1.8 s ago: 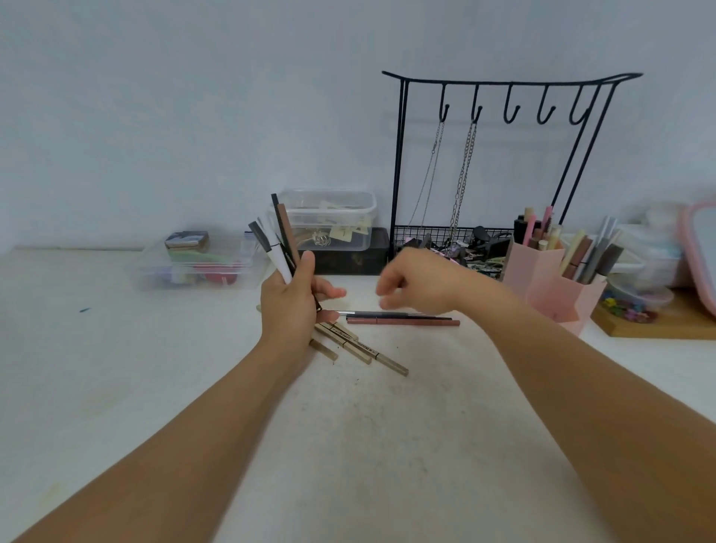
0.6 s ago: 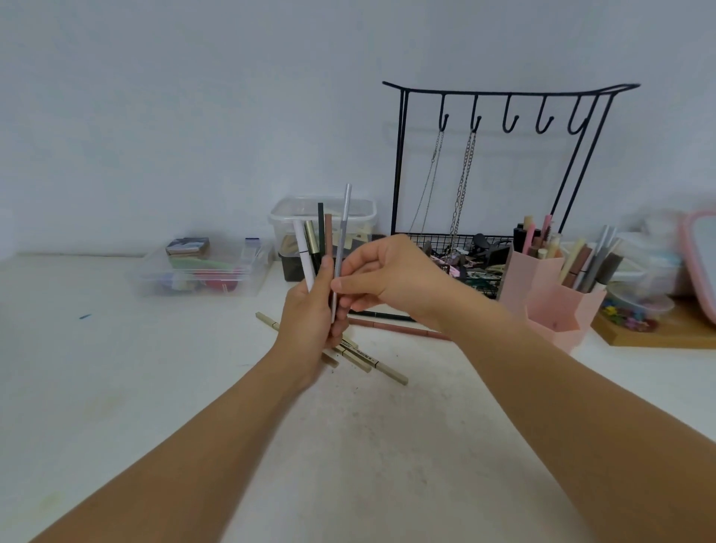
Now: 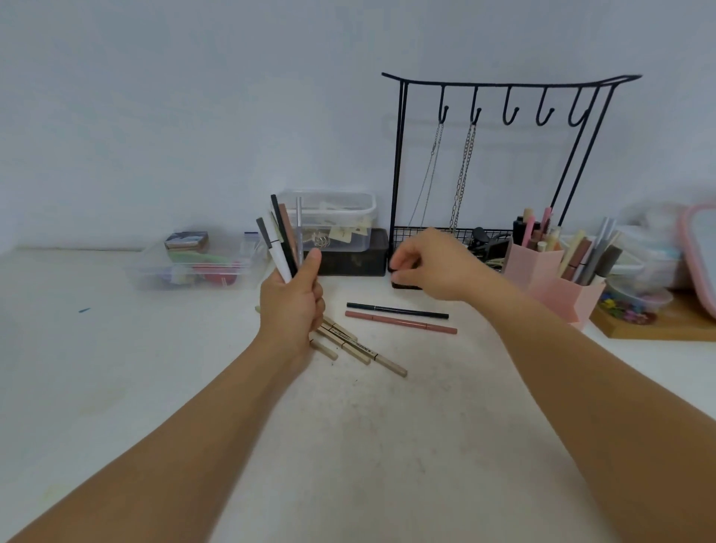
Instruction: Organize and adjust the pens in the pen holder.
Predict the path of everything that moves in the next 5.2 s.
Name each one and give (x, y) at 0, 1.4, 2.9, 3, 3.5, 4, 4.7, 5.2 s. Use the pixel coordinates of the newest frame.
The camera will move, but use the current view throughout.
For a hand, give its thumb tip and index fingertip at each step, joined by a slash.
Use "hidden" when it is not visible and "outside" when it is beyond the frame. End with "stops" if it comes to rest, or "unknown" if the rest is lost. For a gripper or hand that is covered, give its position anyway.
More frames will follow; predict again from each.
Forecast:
bunch of pens: (285, 255) (304, 256) (300, 259) (307, 255) (316, 257) (265, 253) (303, 254) (288, 255)
black pen: (397, 310) (362, 281) (304, 250) (309, 246) (316, 247) hidden hidden hidden
pink pen: (401, 322) (401, 322) (350, 263) (337, 259) (328, 253) hidden hidden hidden
gold pen: (317, 346) (317, 346) (317, 346) (317, 346) (317, 346) (308, 328) (327, 244) (308, 271)
left hand: (319, 251)/(312, 277) (342, 251)/(331, 284) (327, 254)/(337, 270) (333, 244)/(345, 276) (350, 262)/(349, 266) (292, 242)/(284, 277) (353, 258)/(346, 262) (312, 258)/(326, 276)
right hand: (389, 276)/(392, 271) (367, 291)/(375, 301) (352, 271)/(347, 280) (341, 266)/(336, 274) (343, 274)/(333, 278) (320, 336)/(319, 336) (336, 280)/(328, 273) (362, 279)/(371, 289)

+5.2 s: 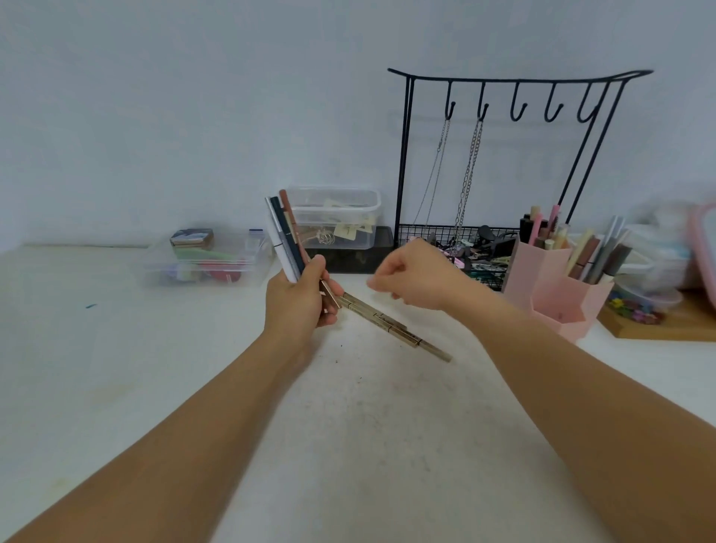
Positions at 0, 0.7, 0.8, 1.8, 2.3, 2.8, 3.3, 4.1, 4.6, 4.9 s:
bunch of pens: (293, 252) (304, 259) (310, 259) (294, 253) (318, 259) (343, 271) (304, 252) (368, 264) (448, 299) (494, 307)
gold pen: (371, 310) (363, 261) (348, 265) (302, 239) hidden hidden hidden hidden hidden hidden
gold pen with black lettering: (409, 337) (409, 337) (409, 337) (401, 335) (386, 285) (355, 267) (316, 243) hidden hidden hidden
gold pen: (378, 321) (378, 321) (378, 321) (378, 321) (378, 321) (378, 321) (371, 319) (386, 250) hidden hidden
left hand: (317, 255)/(331, 273) (340, 252)/(332, 280) (346, 252)/(341, 280) (333, 257)/(317, 278) (352, 255)/(343, 287) (380, 284)/(373, 290) (344, 254)/(327, 277) (381, 302)/(384, 305) (452, 364)/(444, 319) (414, 335)/(427, 320)
right hand: (367, 277)/(376, 286) (365, 279)/(373, 287) (352, 285)/(359, 293) (389, 331)/(413, 332) (376, 284)/(376, 281) (343, 269)/(359, 270) (364, 325)/(392, 322) (336, 292)/(354, 293) (417, 276)/(416, 306) (455, 287)/(459, 320)

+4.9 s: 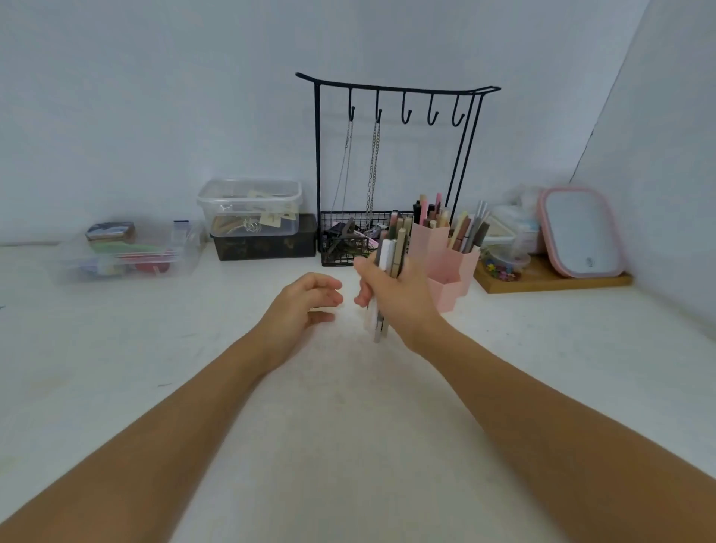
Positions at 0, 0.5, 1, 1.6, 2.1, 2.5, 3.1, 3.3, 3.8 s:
bunch of pens: (388, 274) (429, 262) (364, 277) (389, 246) (373, 270) (377, 273) stops
pink pen holder: (442, 269) (441, 265) (348, 292) (346, 298) stops
left hand: (330, 302)/(342, 290) (334, 303)/(345, 304) (357, 289)/(324, 254) (345, 290)/(333, 264) (344, 289)/(333, 262) (346, 287)/(330, 259) (341, 268)/(295, 220) (338, 270)/(307, 227) (337, 282)/(317, 258)
right hand: (358, 261)/(363, 287) (427, 272)/(430, 269) (348, 292)/(343, 280) (360, 234)/(356, 251) (346, 271)/(355, 268) (343, 259)/(389, 239) (351, 256)/(389, 231) (355, 252)/(373, 237) (344, 332)/(362, 256)

